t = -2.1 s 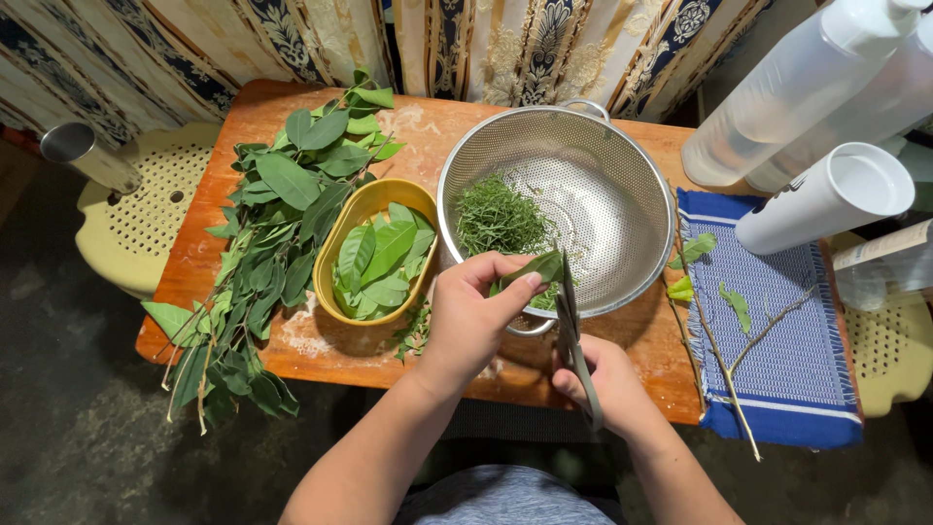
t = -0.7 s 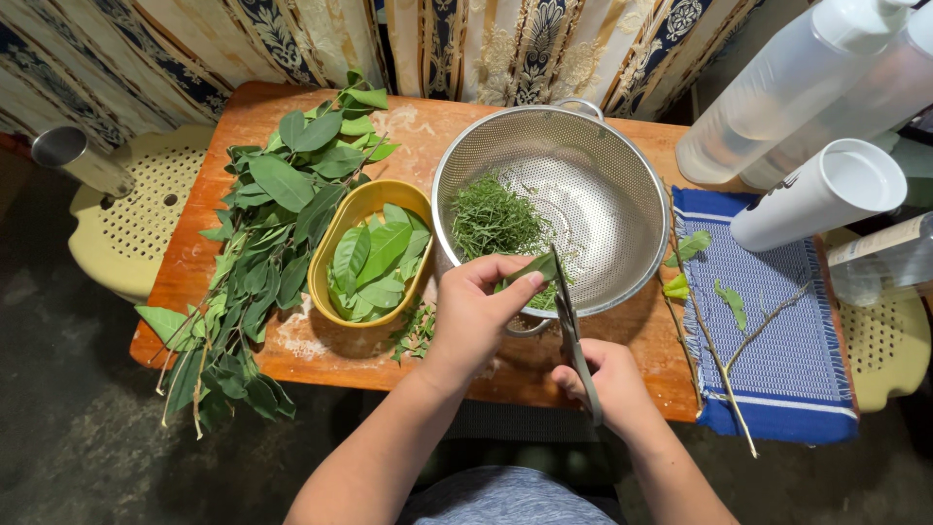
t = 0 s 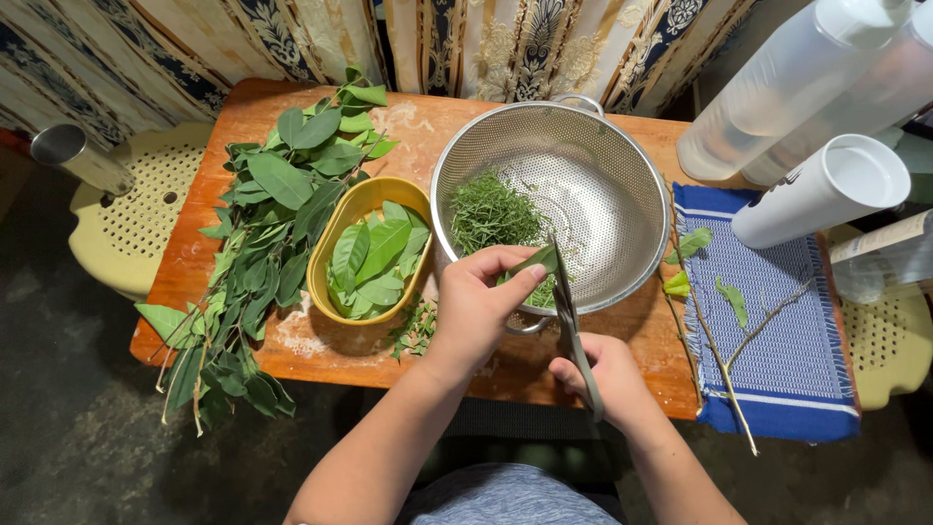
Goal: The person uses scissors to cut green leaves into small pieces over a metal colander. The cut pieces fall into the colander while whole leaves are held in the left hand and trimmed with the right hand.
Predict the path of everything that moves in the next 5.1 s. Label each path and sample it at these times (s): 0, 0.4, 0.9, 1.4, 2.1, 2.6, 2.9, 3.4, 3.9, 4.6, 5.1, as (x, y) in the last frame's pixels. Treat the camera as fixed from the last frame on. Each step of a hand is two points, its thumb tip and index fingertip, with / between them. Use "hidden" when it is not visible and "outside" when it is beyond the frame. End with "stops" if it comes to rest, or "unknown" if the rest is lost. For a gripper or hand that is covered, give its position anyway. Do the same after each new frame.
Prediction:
grey-handled scissors: (571, 325) (571, 324) (572, 331) (571, 333) (576, 330) (573, 333) (570, 328) (596, 305) (626, 308) (667, 318) (563, 362)
folded green leaf: (532, 264) (532, 263) (533, 263) (538, 266) (543, 268) (539, 267) (533, 266) (503, 269) (557, 359) (573, 353) (539, 293)
left hand: (540, 273)/(544, 259) (539, 272)/(544, 261) (536, 275)/(541, 268) (543, 277)/(547, 274) (547, 281)/(553, 276) (545, 280)/(550, 275) (542, 279)/(545, 272) (514, 278)/(517, 267) (560, 375)/(556, 363) (557, 357)/(558, 358) (518, 304)/(521, 302)
right hand: (551, 365)/(564, 373) (548, 361)/(563, 368) (555, 375)/(561, 366) (561, 389)/(563, 372) (556, 383)/(561, 359) (556, 387)/(565, 369) (547, 370)/(571, 376) (632, 336)/(592, 384) (570, 359)/(565, 354) (592, 358)/(587, 348) (536, 400)/(542, 355)

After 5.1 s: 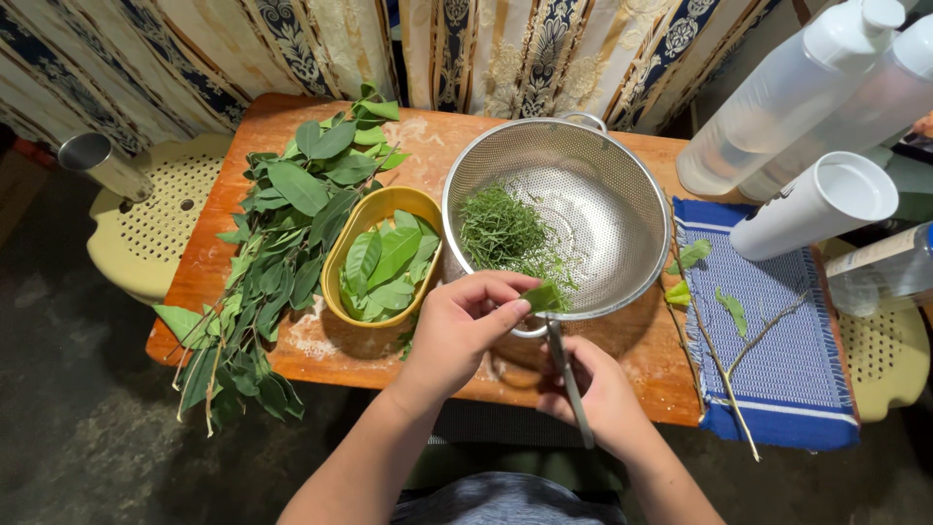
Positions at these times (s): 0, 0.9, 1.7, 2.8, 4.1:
grey-handled scissors: (564, 367) (561, 350) (569, 343) (569, 340) (572, 334)
folded green leaf: (541, 298) (532, 292) (541, 277) (540, 272) (546, 264)
left hand: (520, 308)/(523, 306) (521, 304)/(520, 305) (530, 285)/(529, 286) (531, 280)/(534, 274) (539, 272)/(542, 266)
right hand: (537, 405)/(543, 360) (550, 407)/(558, 392) (565, 395)/(565, 385) (550, 381)/(563, 382) (550, 374)/(570, 372)

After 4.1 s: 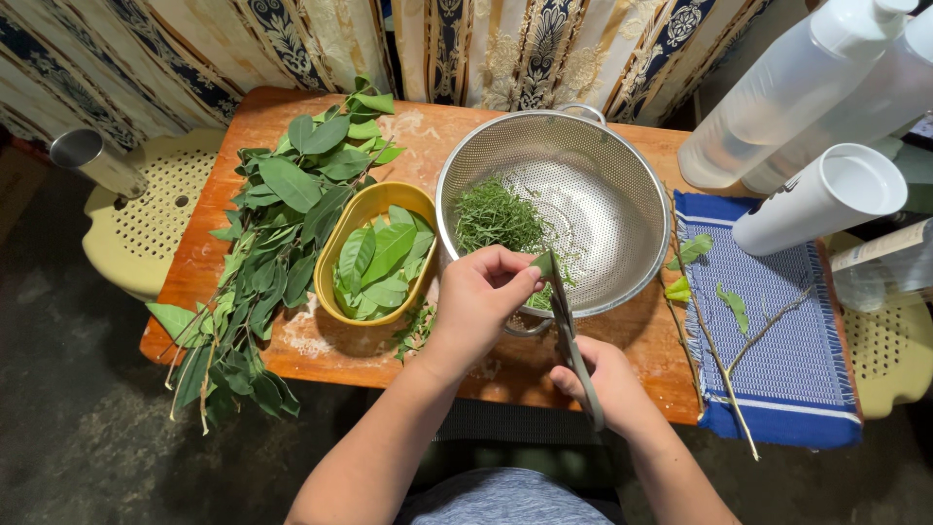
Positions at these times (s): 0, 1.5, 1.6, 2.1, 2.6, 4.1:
grey-handled scissors: (570, 334) (570, 341) (569, 335) (587, 318) (625, 332) (580, 338)
folded green leaf: (542, 264) (544, 267) (542, 265) (528, 273) (567, 378) (567, 282)
left hand: (536, 273)/(539, 267) (541, 277)/(544, 266) (541, 276)/(544, 266) (529, 282)/(532, 277) (566, 378)/(563, 372) (562, 286)/(564, 284)
right hand: (548, 374)/(568, 372) (549, 380)/(567, 375) (549, 374)/(570, 380) (578, 362)/(575, 381) (569, 376)/(569, 376) (556, 383)/(568, 388)

